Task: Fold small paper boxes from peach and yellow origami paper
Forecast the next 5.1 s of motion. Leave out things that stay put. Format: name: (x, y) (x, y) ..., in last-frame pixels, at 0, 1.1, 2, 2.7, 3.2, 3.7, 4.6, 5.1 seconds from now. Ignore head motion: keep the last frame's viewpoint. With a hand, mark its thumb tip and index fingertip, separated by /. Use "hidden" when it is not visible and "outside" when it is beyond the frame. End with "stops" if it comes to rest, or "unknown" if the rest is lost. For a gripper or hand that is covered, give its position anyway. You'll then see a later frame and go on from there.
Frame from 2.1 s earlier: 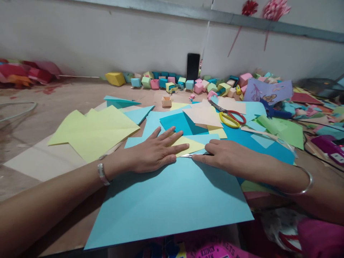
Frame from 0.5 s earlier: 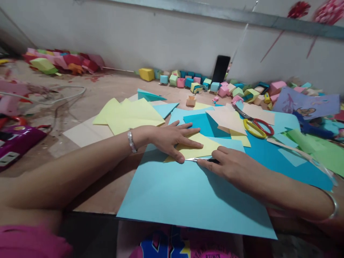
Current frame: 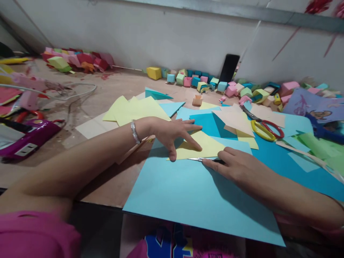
metal craft knife: (206, 160) (177, 173) (277, 137) stops
yellow paper square: (200, 147) (206, 146) (202, 145) (202, 139) (197, 139) (207, 137) (217, 119) (216, 119)
left hand: (175, 162)/(200, 149) (177, 162)/(201, 148) (203, 128)/(209, 122) (198, 143)/(204, 122) (184, 123)/(196, 116) (199, 117)/(199, 125) (193, 121)/(196, 112) (195, 122)/(196, 113)
right hand: (223, 166)/(204, 161) (192, 177)/(178, 173) (230, 141)/(225, 136) (215, 142)/(212, 134) (209, 147)/(208, 132) (218, 134)/(216, 135) (226, 127)/(224, 124) (225, 128)/(221, 125)

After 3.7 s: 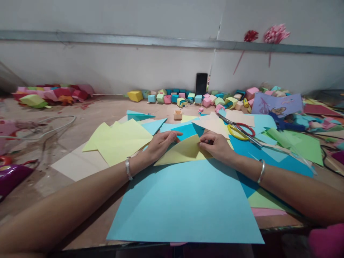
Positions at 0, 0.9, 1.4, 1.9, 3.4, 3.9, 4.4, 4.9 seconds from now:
yellow paper square: (187, 150) (192, 132) (191, 133) (190, 133) (189, 137) (240, 98) (244, 122) (244, 122)
left hand: (178, 133)/(181, 139) (174, 137)/(177, 128) (176, 137)/(177, 128) (177, 137)/(177, 127) (176, 137)/(172, 135) (180, 142)/(181, 142) (188, 169)/(191, 168) (188, 173)/(185, 170)
right hand: (199, 144)/(199, 145) (205, 136)/(204, 134) (204, 137)/(201, 135) (203, 138)/(199, 133) (203, 138)/(202, 139) (250, 104)/(247, 105) (237, 117)/(234, 115) (137, 137)/(138, 127)

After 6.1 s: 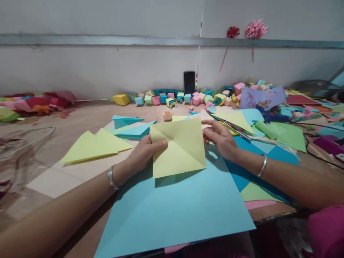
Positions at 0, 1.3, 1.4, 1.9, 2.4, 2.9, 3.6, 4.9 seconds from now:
yellow paper square: (178, 148) (181, 164) (181, 164) (189, 177) (192, 179) (194, 157) (196, 153) (194, 159)
left hand: (171, 145)/(171, 140) (182, 154)/(184, 156) (182, 155)/(185, 156) (189, 166)/(191, 166) (189, 168)/(192, 167) (182, 155)/(182, 154) (180, 154)/(180, 153) (177, 163)/(181, 164)
right hand: (204, 132)/(199, 125) (193, 156)/(197, 156) (193, 156)/(195, 151) (193, 156)/(196, 160) (192, 153)/(193, 156) (197, 140)/(199, 144) (200, 137)/(201, 140) (196, 142)/(198, 143)

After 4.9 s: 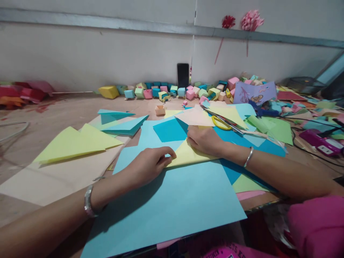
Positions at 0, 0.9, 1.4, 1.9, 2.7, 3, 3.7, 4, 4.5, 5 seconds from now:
yellow paper square: (187, 155) (187, 156) (180, 155) (188, 152) (187, 156) (185, 156) (190, 153) (187, 155) (189, 153) (188, 151)
left hand: (170, 159)/(174, 160) (167, 160)/(172, 162) (208, 186)/(197, 158) (209, 192)/(198, 162) (204, 205)/(179, 182) (193, 204)/(168, 193) (207, 213)/(189, 163) (197, 208)/(170, 176) (190, 177)/(182, 178) (196, 186)/(189, 171)

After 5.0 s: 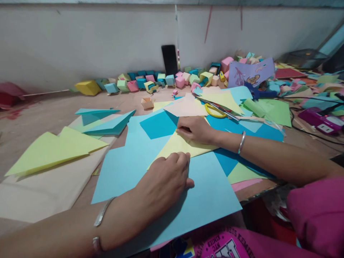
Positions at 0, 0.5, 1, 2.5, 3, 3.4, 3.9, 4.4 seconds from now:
yellow paper square: (180, 146) (183, 144) (190, 148) (194, 145) (191, 147) (191, 146) (180, 152) (181, 132)
left hand: (190, 182)/(183, 166) (193, 177)/(199, 160) (182, 154)/(183, 145) (184, 154)/(185, 136) (178, 154)/(186, 138) (176, 152)/(184, 137) (165, 128)/(169, 125) (164, 116)/(170, 118)
right hand: (179, 131)/(182, 133) (178, 131)/(180, 133) (179, 131)/(180, 131) (236, 153)/(232, 159) (215, 164)/(202, 157) (225, 136)/(222, 140) (184, 135)/(178, 130) (190, 115)/(187, 114)

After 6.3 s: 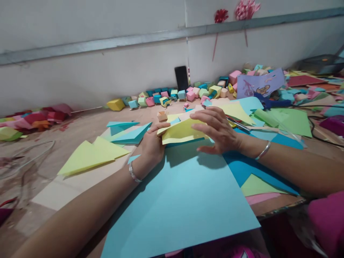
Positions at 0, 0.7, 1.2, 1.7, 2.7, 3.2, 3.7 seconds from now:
yellow paper square: (183, 131) (183, 123) (184, 126) (186, 126) (187, 129) (188, 136) (189, 142)
left hand: (170, 130)/(169, 125) (166, 128)/(170, 126) (172, 128)/(168, 127) (168, 124)/(163, 124) (168, 124)/(167, 124) (171, 129)/(169, 128) (172, 136)/(174, 137)
right hand: (199, 145)/(193, 131) (202, 123)/(202, 128) (201, 124)/(202, 129) (202, 122)/(205, 120) (204, 119)/(199, 118) (202, 123)/(200, 123) (203, 129)/(198, 131)

